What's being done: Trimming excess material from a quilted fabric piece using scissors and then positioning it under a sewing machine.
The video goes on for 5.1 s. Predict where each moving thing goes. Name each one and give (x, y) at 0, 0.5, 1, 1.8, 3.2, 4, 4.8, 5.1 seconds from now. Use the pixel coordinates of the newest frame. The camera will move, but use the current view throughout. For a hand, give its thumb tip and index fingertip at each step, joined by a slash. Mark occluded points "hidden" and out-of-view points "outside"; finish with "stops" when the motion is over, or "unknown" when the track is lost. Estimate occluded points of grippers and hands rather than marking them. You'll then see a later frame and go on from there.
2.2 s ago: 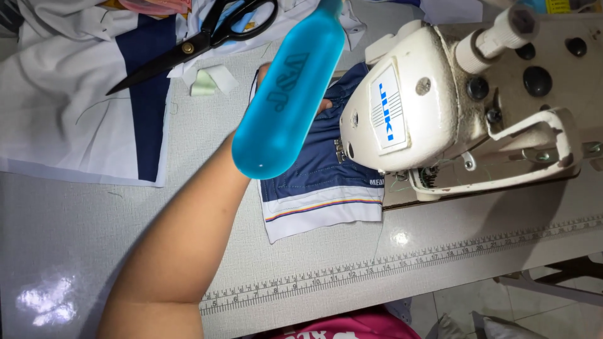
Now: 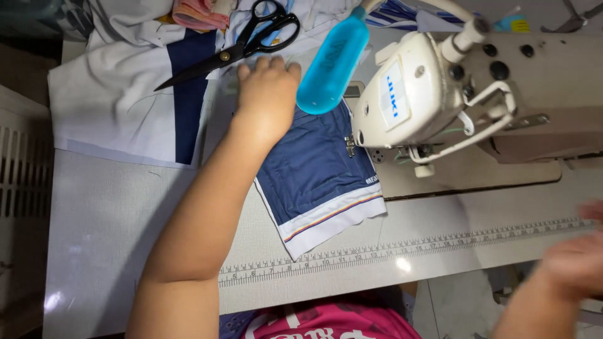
navy quilted fabric piece with white striped trim: (316, 169) (288, 178) (254, 201) (250, 207) (242, 190) (241, 181) (240, 182) (239, 189)
large black tailor's scissors: (226, 57) (226, 57) (226, 57) (170, 55) (375, 269) (322, 255) (329, 217) (331, 209)
left hand: (292, 97)/(295, 82) (319, 153)/(324, 117) (279, 149)/(282, 140) (170, 78)/(162, 35) (322, 171)/(296, 176) (223, 154)/(211, 167) (215, 147)/(235, 144) (219, 145)/(231, 147)
right hand: (598, 236)/(577, 222) (316, 263)/(323, 212) (321, 294)/(303, 279) (403, 297)/(387, 284) outside/(365, 306) (362, 309)/(324, 304) (334, 286)/(348, 270) (344, 276)/(358, 251)

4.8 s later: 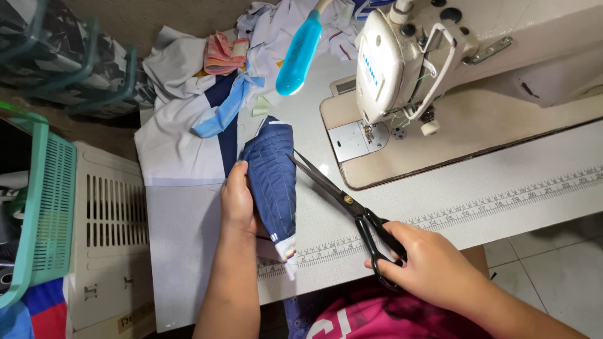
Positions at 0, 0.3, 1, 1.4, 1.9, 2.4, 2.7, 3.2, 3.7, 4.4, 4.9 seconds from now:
navy quilted fabric piece with white striped trim: (272, 188) (274, 196) (275, 198) (279, 196) (270, 196) (266, 196) (266, 196) (265, 196) (267, 199) (291, 186) (285, 232)
large black tailor's scissors: (351, 202) (354, 197) (365, 193) (389, 191) (385, 200) (368, 221) (347, 220) (331, 211) (377, 221) (392, 247) (370, 255)
left hand: (244, 163)/(260, 158) (249, 161)/(260, 162) (251, 162)/(262, 162) (266, 173)/(268, 159) (297, 176)/(293, 169) (280, 165)/(278, 171) (274, 165)/(275, 170) (271, 167)/(274, 170) (249, 210)/(237, 188) (299, 216)/(301, 205) (220, 239)/(223, 221)
right hand: (368, 265)/(381, 249) (380, 257)/(390, 232) (399, 250)/(406, 212) (413, 251)/(420, 225) (417, 259)/(423, 229) (406, 262)/(395, 259) (403, 246)/(375, 261) (389, 228)/(359, 249) (439, 272)/(404, 266) (451, 308)/(414, 286) (423, 302)/(405, 294)

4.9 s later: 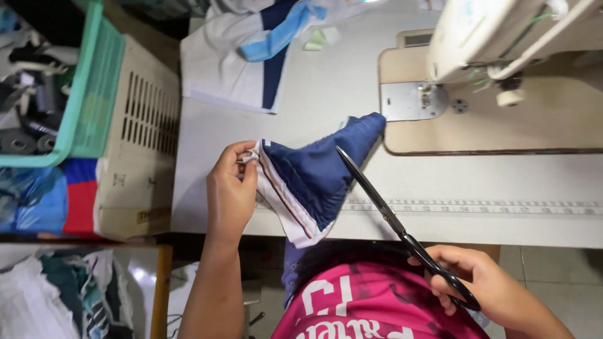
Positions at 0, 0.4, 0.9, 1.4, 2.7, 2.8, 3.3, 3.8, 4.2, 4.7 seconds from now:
navy quilted fabric piece with white striped trim: (311, 174) (303, 171) (325, 105) (386, 170) stops
large black tailor's scissors: (391, 219) (383, 208) (468, 211) (446, 201) (370, 250) (369, 245) (372, 247) (364, 237) (366, 233) (360, 242)
left hand: (248, 163)/(254, 147) (290, 176)/(286, 151) (311, 139)/(309, 105) (401, 203)/(403, 171) (307, 179)/(306, 182) (307, 178)/(305, 182) (308, 179)/(306, 182) (306, 187)/(306, 187) (244, 169)/(235, 149) (298, 179)/(299, 178)
right hand: (429, 278)/(411, 267) (419, 270)/(403, 255) (500, 290)/(474, 259) (477, 273)/(459, 248) (431, 293)/(403, 301) (430, 289)/(399, 298) (441, 290)/(401, 300) (426, 274)/(388, 286) (422, 276)/(389, 284) (423, 282)/(385, 291)

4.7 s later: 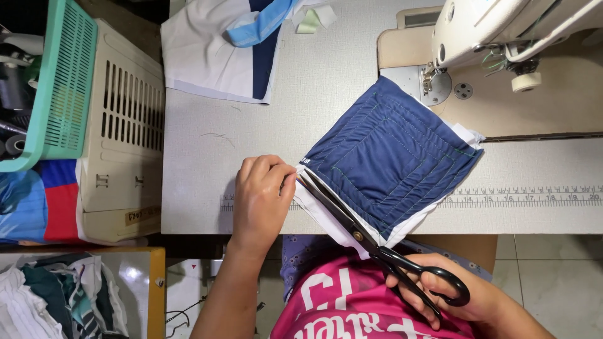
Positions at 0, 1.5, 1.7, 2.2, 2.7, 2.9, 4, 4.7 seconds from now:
large black tailor's scissors: (360, 236) (353, 232) (364, 230) (366, 226) (366, 228) (366, 227) (351, 249) (348, 245)
left hand: (293, 173)/(295, 172) (245, 171)/(238, 148) (269, 182)/(267, 170) (254, 180)/(256, 180) (273, 196)/(271, 199) (270, 193)/(270, 194) (277, 186)/(277, 188) (277, 186)/(278, 188)
right hand: (427, 276)/(387, 285) (413, 276)/(381, 281) (426, 276)/(390, 281) (427, 273)/(391, 276) (425, 274)/(390, 277) (424, 275)/(390, 277) (418, 288)/(386, 296) (418, 282)/(382, 294)

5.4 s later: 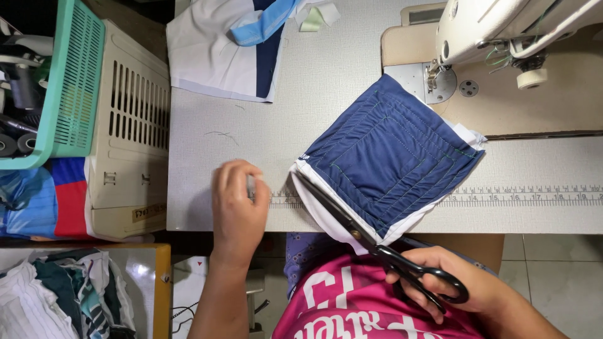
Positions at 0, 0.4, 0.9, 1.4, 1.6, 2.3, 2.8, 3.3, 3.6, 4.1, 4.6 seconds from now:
navy quilted fabric piece with white striped trim: (388, 162) (382, 164) (372, 159) (354, 146) (356, 144) (364, 148) (359, 147) (359, 147) (365, 148) stops
large black tailor's scissors: (359, 235) (437, 223) (501, 218) (538, 234) (528, 235) (511, 244) (511, 237) (528, 243) (524, 241) (514, 247) (513, 236)
left hand: (255, 179)/(256, 170) (304, 173)/(291, 169) (318, 128)/(319, 110) (445, 169)/(433, 165) (449, 160)/(444, 161) (441, 151)/(445, 147) (435, 157)/(450, 154) (445, 161)/(443, 164) (453, 156)/(449, 155) (451, 162)/(440, 167) (462, 150)/(456, 157)
right hand: (431, 279)/(389, 286) (487, 304)/(463, 269) (532, 303)/(522, 267) (563, 320)/(554, 282) (559, 323)/(552, 283) (552, 333)/(549, 290) (549, 321)/(553, 280) (565, 332)/(568, 289) (562, 328)/(566, 287) (560, 336)/(563, 289) (553, 325)/(560, 276)

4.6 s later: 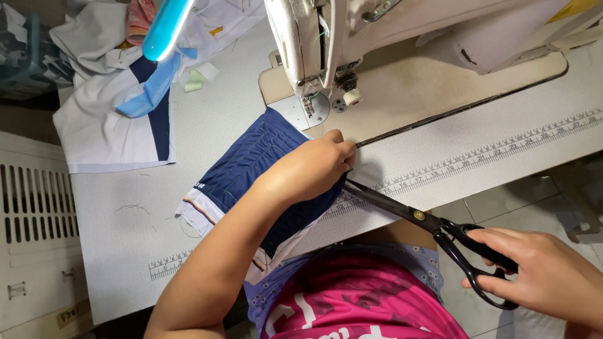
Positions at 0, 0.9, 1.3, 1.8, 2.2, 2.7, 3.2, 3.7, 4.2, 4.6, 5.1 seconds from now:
navy quilted fabric piece with white striped trim: (266, 184) (271, 191) (271, 192) (273, 197) (299, 199) (436, 206) (350, 194) (345, 188) (338, 183) stops
large black tailor's scissors: (421, 217) (424, 215) (416, 210) (419, 204) (443, 234) (481, 255) (569, 209) (405, 238) (390, 234) (369, 260) (348, 261)
left hand: (345, 160)/(345, 167) (346, 161)/(347, 166) (346, 161)/(349, 167) (349, 154)/(352, 160) (371, 152)/(369, 150) (383, 253)/(380, 247) (286, 206)/(286, 206) (249, 222)/(251, 223) (251, 233)/(257, 216) (259, 223)/(260, 224) (263, 221)/(259, 225)
right hand: (470, 285)/(464, 240) (469, 286)/(468, 241) (463, 276)/(461, 234) (468, 267)/(459, 232) (512, 297)/(485, 263) (502, 284)/(493, 264) (572, 294)/(565, 253) (470, 290)/(453, 251) (452, 283)/(427, 249) (424, 300)/(399, 278) (416, 279)/(378, 292)

